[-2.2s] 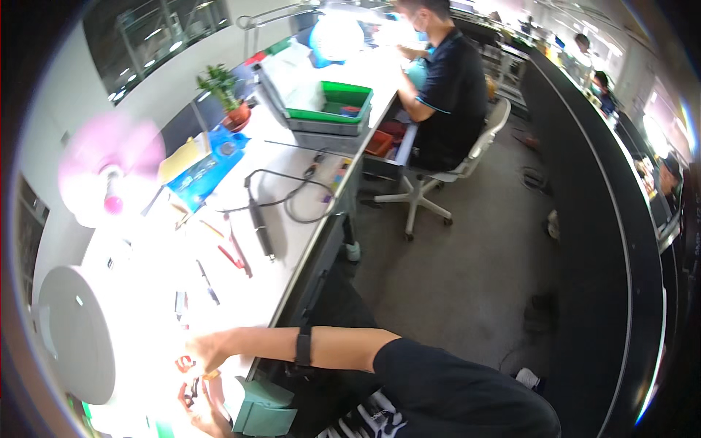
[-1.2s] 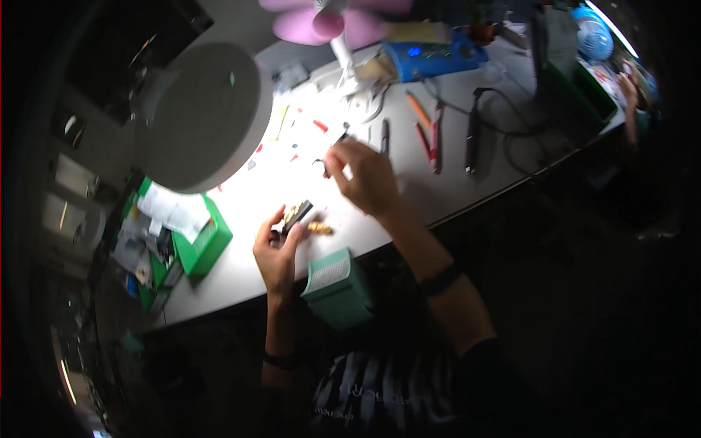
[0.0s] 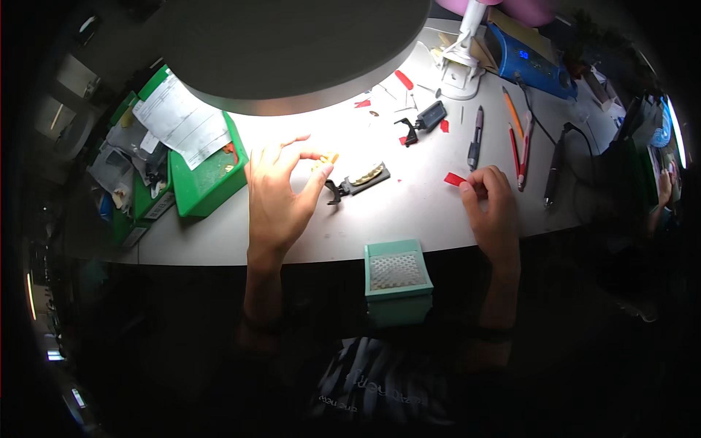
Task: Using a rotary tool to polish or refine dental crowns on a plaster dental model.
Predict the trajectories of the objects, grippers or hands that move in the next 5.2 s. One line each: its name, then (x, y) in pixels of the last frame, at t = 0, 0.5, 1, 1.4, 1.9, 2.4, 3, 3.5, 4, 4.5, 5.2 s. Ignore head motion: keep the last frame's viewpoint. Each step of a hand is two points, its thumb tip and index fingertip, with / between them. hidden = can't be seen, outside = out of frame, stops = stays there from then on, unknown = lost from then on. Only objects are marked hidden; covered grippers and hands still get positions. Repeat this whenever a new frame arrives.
plaster dental model on black hinged base: (363, 181) (363, 181) (363, 181) (363, 181) (390, 199) (392, 198) (399, 194) (398, 193) (399, 193) (400, 188) (387, 194)
red articulating paper strip: (453, 180) (405, 189) (390, 199) (392, 190) (404, 176) (402, 187) (402, 182) (397, 185) (398, 192) (396, 186) (421, 176)
left hand: (325, 171)/(316, 160) (380, 184)/(375, 149) (376, 202)/(388, 161) (364, 187)/(363, 149) (387, 205)/(392, 196) (393, 203)/(391, 198) (392, 201)/(388, 200) (389, 200)/(388, 198) (389, 204)/(390, 197) (382, 200)/(389, 193) (355, 197)/(352, 185)
right hand: (463, 183)/(468, 188) (422, 192)/(425, 195) (396, 209)/(403, 202) (404, 199)/(413, 203) (406, 193)/(417, 194) (410, 200)/(420, 200) (407, 196)/(416, 197) (404, 199)/(410, 199) (404, 202)/(408, 201) (402, 202)/(409, 200) (431, 185)/(435, 184)

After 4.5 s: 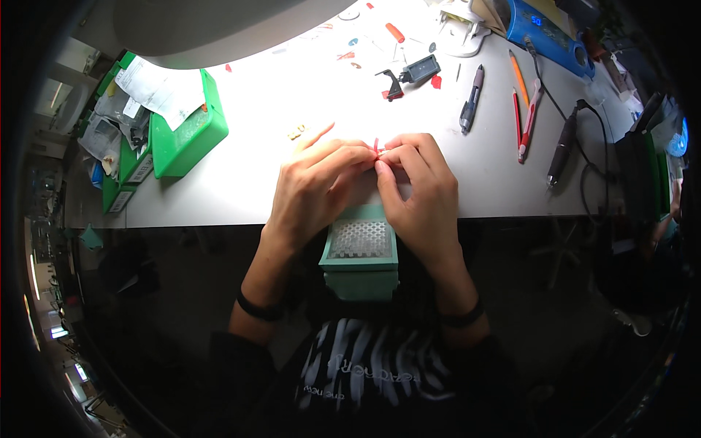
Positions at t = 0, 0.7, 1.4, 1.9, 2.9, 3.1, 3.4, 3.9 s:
red articulating paper strip: (376, 149) (404, 138) (426, 151) stops
black rotary handpiece: (562, 148) (562, 148) (573, 144) (444, 180) (435, 192) stops
small ivory dental crown: hidden (330, 151) (350, 187) (363, 181) (367, 175) stops
left hand: (361, 164)/(367, 156) (320, 158)/(316, 144) (340, 194)/(341, 180) (352, 185)/(351, 173) (357, 186)/(357, 170) (358, 185)/(358, 170) unknown
right hand: (383, 167)/(391, 165) (416, 151)/(421, 150) (558, 144)/(577, 156) (431, 173)/(425, 147) (409, 184)/(400, 165) stops

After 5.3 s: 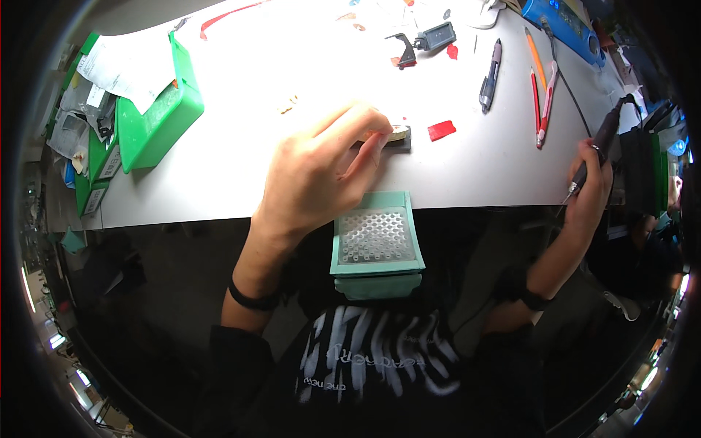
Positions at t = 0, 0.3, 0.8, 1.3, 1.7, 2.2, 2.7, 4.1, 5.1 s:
plaster dental model on black hinged base: (394, 137) (394, 137) (390, 133) (397, 164) (403, 170) (403, 174) (405, 176) (403, 174) (337, 122)
black rotary handpiece: (596, 150) (584, 136) (582, 129) (577, 135) stops
left hand: (374, 142)/(381, 132) (376, 137)/(381, 133) (371, 152)/(383, 131) (384, 180)/(370, 110) (382, 187)/(370, 124) (382, 193)/(373, 132) (383, 193)/(379, 141) (391, 204)/(389, 142) (336, 137)/(331, 95)
right hand: (585, 144)/(582, 142) (573, 138)/(579, 139) (574, 133)/(591, 131) (397, 177)/(404, 139) (392, 187)/(399, 144) (402, 181)/(404, 155) (402, 184)/(409, 152) (402, 180)/(421, 152) (475, 135)/(476, 119)

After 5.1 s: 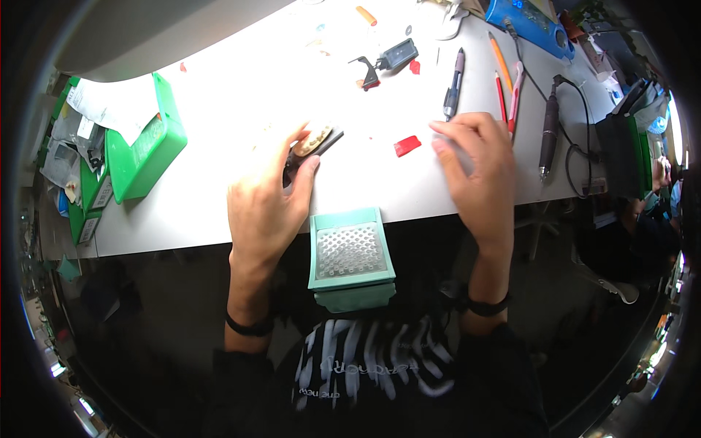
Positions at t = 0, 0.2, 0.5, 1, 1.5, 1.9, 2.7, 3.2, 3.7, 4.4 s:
plaster dental model on black hinged base: (313, 145) (323, 152) (342, 156) (384, 154) (374, 158) (363, 163) (372, 156) stops
red articulating paper strip: (407, 146) (403, 145) (430, 133) (362, 156) (388, 140) (368, 152) stops
left hand: (310, 160)/(302, 121) (321, 167)/(306, 116) (328, 161)/(357, 126) (365, 163)/(362, 102) (361, 171)/(355, 156) (361, 170)/(356, 160) stops
right hand: (442, 145)/(441, 129) (421, 145)/(424, 133) (442, 146)/(451, 149) (381, 170)/(392, 167) (384, 166)/(394, 168) (378, 173)/(387, 173) stops

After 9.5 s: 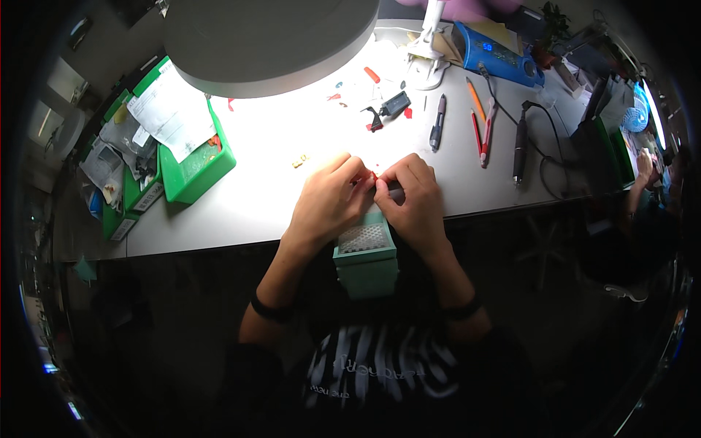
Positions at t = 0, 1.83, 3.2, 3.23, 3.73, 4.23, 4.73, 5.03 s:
red articulating paper strip: (375, 177) (341, 169) (373, 174) (374, 175) (425, 154) stops
black rotary handpiece: (520, 148) (520, 148) (520, 148) (520, 148) (520, 148) (530, 138) (415, 185) (415, 192)
left hand: (367, 184)/(363, 181) (338, 166)/(330, 170) (366, 177)/(359, 174) (367, 177)/(361, 174) (347, 183)/(357, 179) (356, 179)/(364, 180) stops
right hand: (382, 184)/(388, 183) (353, 174)/(361, 174) (379, 183)/(388, 184) (382, 184)/(391, 184) (458, 159)/(453, 157) (519, 147)/(542, 148) (410, 187)/(398, 166) (400, 185)/(392, 175)

